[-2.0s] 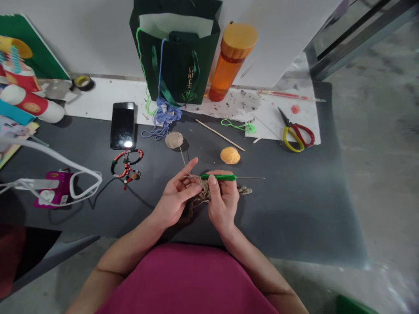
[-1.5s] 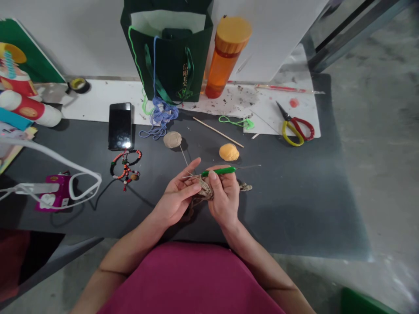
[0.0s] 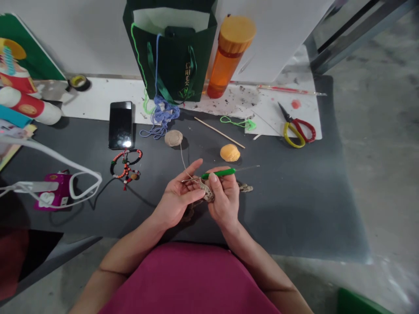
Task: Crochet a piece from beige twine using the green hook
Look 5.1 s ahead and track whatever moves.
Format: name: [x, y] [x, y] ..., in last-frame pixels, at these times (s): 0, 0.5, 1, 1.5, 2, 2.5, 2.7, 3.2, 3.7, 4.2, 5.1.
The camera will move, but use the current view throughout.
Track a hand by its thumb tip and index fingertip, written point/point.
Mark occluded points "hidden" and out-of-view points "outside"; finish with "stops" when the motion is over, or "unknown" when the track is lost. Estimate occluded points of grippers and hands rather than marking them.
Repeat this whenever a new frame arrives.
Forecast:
green crochet hook: [219, 174] [220, 174] [220, 175] [226, 171] [237, 176] [236, 172] [236, 174] [215, 198] [222, 191] [236, 171] [234, 174]
beige crocheted twine piece: [205, 191] [205, 191] [203, 191] [202, 192] [198, 195] [198, 195] [198, 193] [196, 195] [201, 194] [203, 193] [201, 190]
left hand: [206, 192]/[201, 162] [204, 187]/[190, 153] [203, 188]/[189, 153] [202, 188]/[190, 153] [195, 178]/[188, 153] [194, 178]/[189, 155] [195, 179]/[189, 155] [198, 180]/[186, 154] [197, 183]/[187, 155] [198, 184]/[188, 152] [198, 185]/[193, 155]
right hand: [210, 173]/[207, 175] [212, 173]/[210, 175] [212, 174]/[211, 175] [221, 171]/[218, 172] [227, 176]/[224, 176] [227, 173]/[221, 176] [225, 174]/[219, 176] [202, 188]/[197, 188] [208, 187]/[205, 182] [229, 174]/[221, 174] [224, 176]/[221, 174]

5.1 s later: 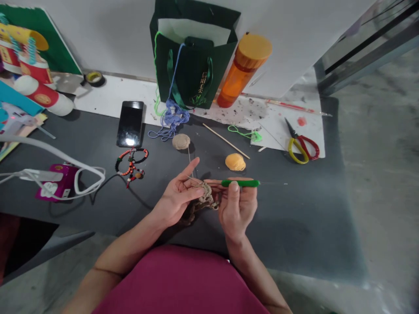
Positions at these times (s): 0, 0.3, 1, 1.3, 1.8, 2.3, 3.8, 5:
green crochet hook: [240, 183] [242, 181] [227, 179] [223, 185] [232, 182] [242, 191] [226, 195] [220, 198]
left hand: [205, 190]/[200, 160] [205, 190]/[206, 165] [209, 197]/[210, 168] [207, 191]/[200, 161] [208, 190]/[203, 164] [203, 184]/[197, 162] [206, 188]/[203, 162] [206, 189]/[199, 161]
right hand: [230, 184]/[226, 182] [236, 181]/[229, 183] [222, 179]/[217, 182] [208, 186]/[211, 183] [219, 183]/[221, 182] [226, 189]/[226, 188] [211, 189]/[213, 190] [207, 191]/[209, 189]

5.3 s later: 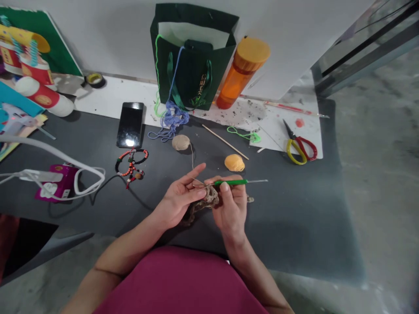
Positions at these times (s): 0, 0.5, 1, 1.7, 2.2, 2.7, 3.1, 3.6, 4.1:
green crochet hook: [230, 183] [246, 188] [218, 204] [231, 189] [236, 195] [221, 201] [236, 188] [242, 185] [241, 183]
beige crocheted twine piece: [208, 197] [205, 200] [202, 204] [206, 199] [209, 197] [202, 204] [208, 196] stops
left hand: [207, 191]/[206, 166] [205, 187]/[203, 166] [203, 189]/[202, 163] [208, 192]/[207, 167] [204, 189]/[198, 158] [207, 192]/[190, 155] [205, 191]/[196, 157] [202, 190]/[198, 158] [204, 193]/[203, 168]
right hand: [222, 183]/[221, 183] [231, 187]/[229, 187] [206, 195]/[204, 194] [217, 188]/[217, 187] [220, 189]/[213, 184] [206, 193]/[210, 192] [226, 185]/[223, 187] [234, 184]/[230, 184] [235, 181]/[228, 183]

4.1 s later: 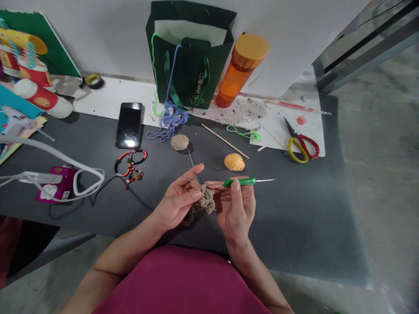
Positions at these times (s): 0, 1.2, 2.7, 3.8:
green crochet hook: [240, 182] [218, 201] [228, 186] [222, 214]
beige crocheted twine piece: [207, 199] [200, 202] [207, 198] [198, 198]
left hand: [202, 193]/[201, 168] [203, 187]/[196, 162] [207, 191]/[199, 162] [196, 183]/[188, 160]
right hand: [234, 181]/[228, 183] [205, 193]/[205, 192] [214, 184]/[216, 186] [212, 203]/[203, 198]

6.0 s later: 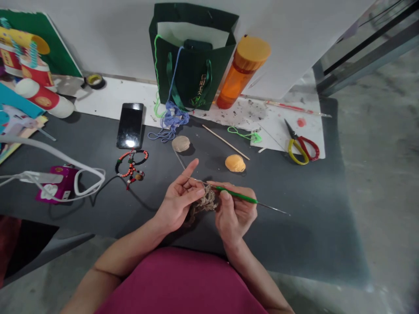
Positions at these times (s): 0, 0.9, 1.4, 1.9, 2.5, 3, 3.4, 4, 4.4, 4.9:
green crochet hook: [236, 194] [237, 190] [235, 195] [236, 181] [228, 192] [243, 185] [221, 205] [243, 185] [232, 191] [237, 199]
left hand: [205, 190]/[198, 161] [206, 192]/[204, 169] [205, 190]/[201, 165] [206, 190]/[207, 170] [207, 193]/[201, 164] [203, 189]/[203, 167] [203, 190]/[196, 161] [201, 187]/[201, 164] [206, 191]/[204, 166] [208, 194]/[203, 161]
right hand: [220, 191]/[221, 189] [223, 189]/[222, 188] [219, 191]/[220, 188] [228, 181]/[223, 184] [217, 188]/[218, 189] [233, 185]/[230, 186] [211, 197]/[208, 195] [233, 187]/[230, 186] [218, 190]/[217, 189] [221, 193]/[224, 191]

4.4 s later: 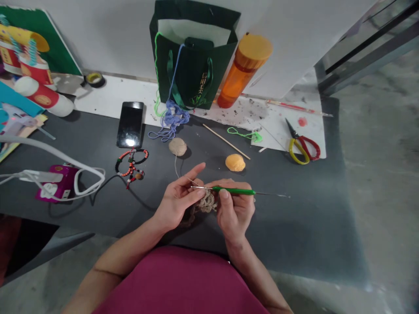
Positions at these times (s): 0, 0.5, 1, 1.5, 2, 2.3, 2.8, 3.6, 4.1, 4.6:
green crochet hook: [233, 190] [237, 199] [249, 191] [234, 191] [227, 197] [243, 192] [226, 182] [247, 277] [233, 284] [227, 283]
beige crocheted twine piece: [207, 201] [210, 200] [207, 201] [212, 200] [206, 201] [204, 201] [205, 202] [206, 254] [202, 258] [201, 257]
left hand: [206, 190]/[205, 165] [209, 193]/[204, 160] [204, 192]/[205, 163] [212, 201]/[213, 173] [206, 190]/[203, 165] [205, 189]/[201, 166] [211, 196]/[209, 174] [217, 247]/[241, 253] [218, 259]/[248, 267] [221, 269]/[251, 276]
right hand: [218, 190]/[217, 189] [222, 193]/[225, 191] [237, 192]/[233, 186] [226, 189]/[224, 189] [215, 192]/[212, 190] [228, 190]/[227, 189] [220, 181]/[216, 184] [207, 177]/[200, 179] [221, 193]/[210, 194] [231, 190]/[242, 176]

